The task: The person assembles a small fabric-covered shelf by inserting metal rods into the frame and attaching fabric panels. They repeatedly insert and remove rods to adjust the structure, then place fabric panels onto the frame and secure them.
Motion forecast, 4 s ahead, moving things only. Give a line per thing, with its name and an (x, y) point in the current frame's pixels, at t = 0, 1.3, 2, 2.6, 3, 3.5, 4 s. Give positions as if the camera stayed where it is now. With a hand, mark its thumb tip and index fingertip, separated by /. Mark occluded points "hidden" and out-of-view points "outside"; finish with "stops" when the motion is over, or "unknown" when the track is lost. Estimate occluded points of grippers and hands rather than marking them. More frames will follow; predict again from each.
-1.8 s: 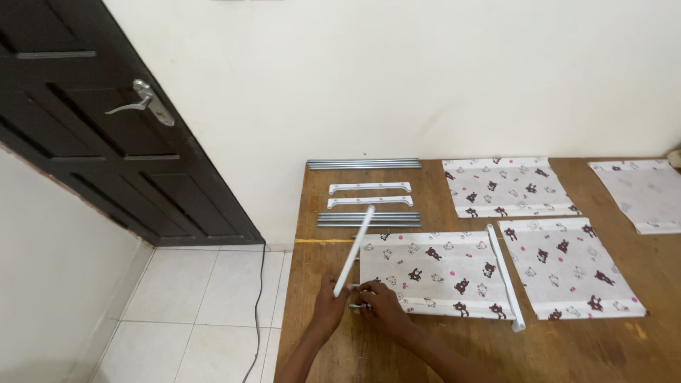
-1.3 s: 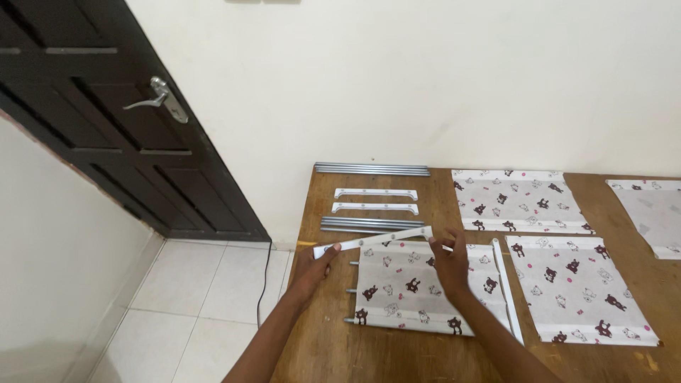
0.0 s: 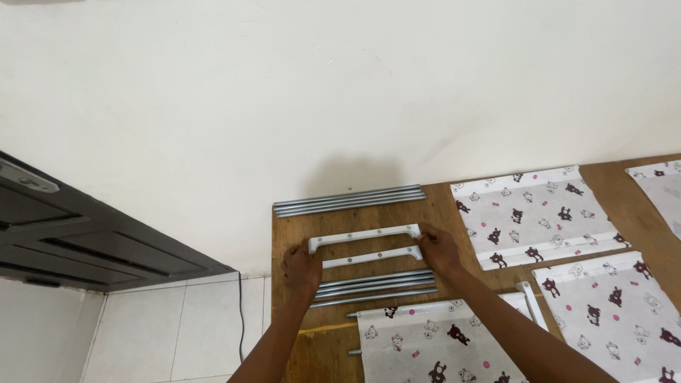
white plastic bracket: (534, 309) (536, 310) (612, 271) (603, 281) (594, 290) (517, 321) (519, 327)
long bear-print fabric panel: (442, 346) (462, 345) (486, 324) (353, 351) outside (343, 343) (480, 335)
metal rod: hidden hidden (593, 239) (516, 254) (491, 259) (418, 299) (424, 303)
metal rod: hidden hidden (615, 281) (533, 292) (497, 290) (425, 334) (434, 339)
metal rod: hidden hidden (587, 286) (515, 299) (479, 293) (413, 345) (437, 358)
left hand: (319, 249)/(305, 240) (376, 369)/(372, 370) (379, 344)/(375, 343) outside/(245, 378) outside outside/(178, 379) (376, 348)/(362, 296)
right hand: (418, 236)/(419, 225) (557, 333)/(553, 316) (638, 297)/(624, 285) (626, 305)/(612, 294) (607, 308)/(595, 300) (526, 336)/(518, 327) (547, 317)/(535, 318)

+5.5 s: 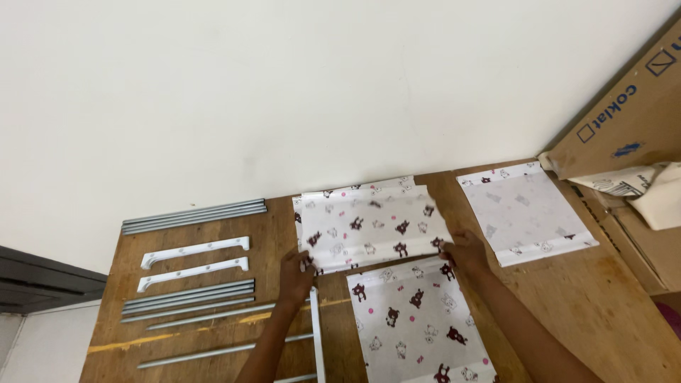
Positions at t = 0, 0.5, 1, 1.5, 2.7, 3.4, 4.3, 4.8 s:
white plastic bracket: (317, 335) (317, 335) (317, 335) (317, 335) (317, 335) (317, 335) (318, 361) (324, 373)
short bear-print fabric panel: (525, 212) (524, 212) (523, 223) (467, 223) (419, 339) (417, 347) (388, 373) (388, 373)
metal rod: (295, 379) (295, 379) (295, 379) (295, 379) (295, 379) (295, 379) outside outside
left hand: (312, 266)/(308, 253) (335, 275)/(329, 264) (380, 278)/(373, 257) (404, 254)/(397, 259) outside/(352, 364) outside/(374, 369) outside (177, 379)/(179, 350)
right hand: (442, 244)/(450, 235) (469, 248)/(484, 231) (513, 264)/(518, 262) (537, 253)/(529, 258) (492, 382)/(496, 347) (478, 364)/(491, 349) (303, 365)/(314, 344) (307, 346)/(312, 339)

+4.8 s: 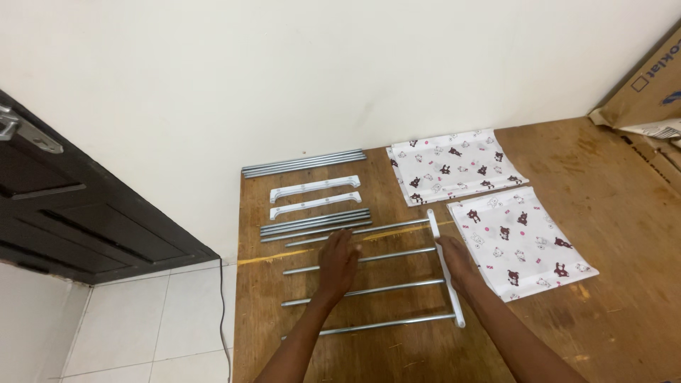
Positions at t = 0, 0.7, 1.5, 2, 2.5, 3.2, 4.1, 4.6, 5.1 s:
white plastic bracket: (446, 268) (451, 260) (444, 272) (442, 269) (442, 282) (438, 271) stops
metal rod: (359, 232) (351, 241) (333, 255) (338, 244) (307, 243) (339, 197) (308, 173) stops
metal rod: (360, 261) (355, 272) (344, 285) (351, 268) stops
metal rod: (362, 293) (359, 301) (350, 312) (356, 305) stops
metal rod: (368, 327) (369, 324) (356, 336) (357, 339) (409, 312) stops
left hand: (358, 249)/(351, 233) (444, 233)/(438, 228) (435, 240)/(431, 236) (415, 242)/(414, 230) (378, 248)/(388, 233) (266, 210)/(257, 195) (228, 174)/(238, 176) (240, 194)/(242, 194) (355, 288)/(356, 271)
right hand: (439, 240)/(435, 241) (453, 230)/(445, 231) (429, 222)/(430, 217) (420, 217)/(422, 212) (412, 224)/(411, 222) (417, 183)/(411, 181) (371, 163)/(372, 164) (416, 188)/(416, 180) (489, 259)/(506, 244)

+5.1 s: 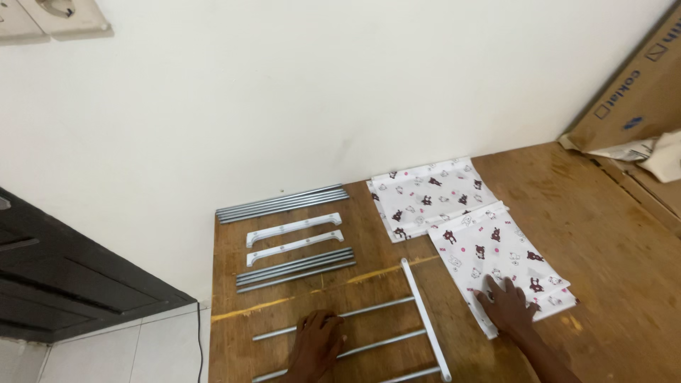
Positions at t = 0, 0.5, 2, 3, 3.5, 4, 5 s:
white plastic bracket: (425, 318) (425, 318) (416, 285) (425, 295) stops
metal rod: (334, 318) (335, 313) (326, 296) (304, 264) (291, 231) (287, 216) (287, 228)
metal rod: (343, 354) (343, 354) (338, 334) stops
metal rod: (410, 376) (410, 376) (359, 370) (347, 369) hidden hidden hidden
left hand: (341, 340)/(341, 321) (326, 321)/(329, 313) (341, 296)/(341, 291) (297, 268)/(298, 258) (228, 247)/(202, 239) (210, 222)/(200, 230) (273, 308)/(264, 292)
right hand: (475, 293)/(489, 276) (464, 296)/(474, 282) (413, 283)/(412, 280) (392, 249)/(391, 247) (369, 212)/(372, 212) (352, 200)/(349, 198) (426, 284)/(430, 275)

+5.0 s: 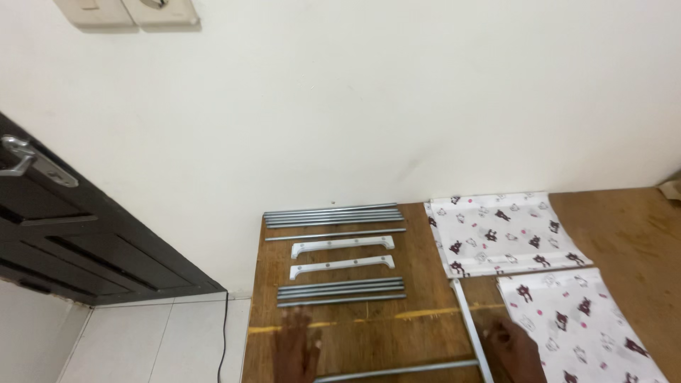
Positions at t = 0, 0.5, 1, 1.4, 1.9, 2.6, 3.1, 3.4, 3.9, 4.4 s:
white plastic bracket: (470, 331) (474, 305) (495, 269) (517, 256) (522, 280) (474, 326) (480, 329) stops
metal rod: (396, 370) (387, 346) (386, 305) (389, 293) (351, 326) (347, 334) (390, 314) (386, 297) (351, 239) (340, 225)
metal rod: hidden (389, 367) (382, 322) (390, 349) (419, 345) (387, 371) (382, 379) (382, 379) (382, 379) hidden
left hand: (320, 327)/(311, 307) (345, 353)/(345, 342) (451, 315)/(458, 304) (522, 322)/(506, 311) (461, 318)/(443, 320) (429, 348)/(445, 334) (360, 319)/(367, 308) (288, 301)/(278, 283) (268, 255)/(266, 241) (267, 235)/(269, 230)
right hand: (487, 329)/(492, 319) (490, 338)/(481, 335) (510, 313)/(500, 303) (542, 320)/(530, 302) (545, 333)/(540, 318) (487, 346)/(494, 339) (513, 318)/(507, 310) (490, 297)/(488, 288) (439, 238)/(445, 235) (412, 227)/(413, 221)

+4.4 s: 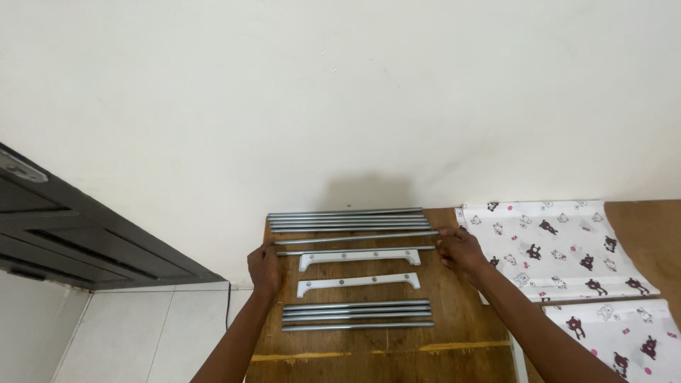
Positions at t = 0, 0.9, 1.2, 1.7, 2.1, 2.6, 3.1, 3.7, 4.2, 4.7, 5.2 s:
white plastic bracket: (519, 360) (519, 360) (519, 360) (508, 354) (512, 336) (574, 301) (627, 322) outside outside stops
metal rod: (356, 250) (356, 236) (355, 235) (355, 235) (355, 235) hidden hidden hidden hidden hidden hidden
metal rod: hidden hidden hidden outside (408, 381) outside outside outside outside outside (407, 294)
left hand: (271, 247)/(274, 239) (272, 238)/(273, 231) (259, 250)/(251, 242) outside outside outside outside outside outside outside (268, 341)/(258, 305)
right hand: (440, 243)/(440, 235) (444, 237)/(439, 232) (462, 250)/(458, 246) outside outside/(525, 378) outside/(599, 377) outside outside outside outside (563, 301)/(555, 291)

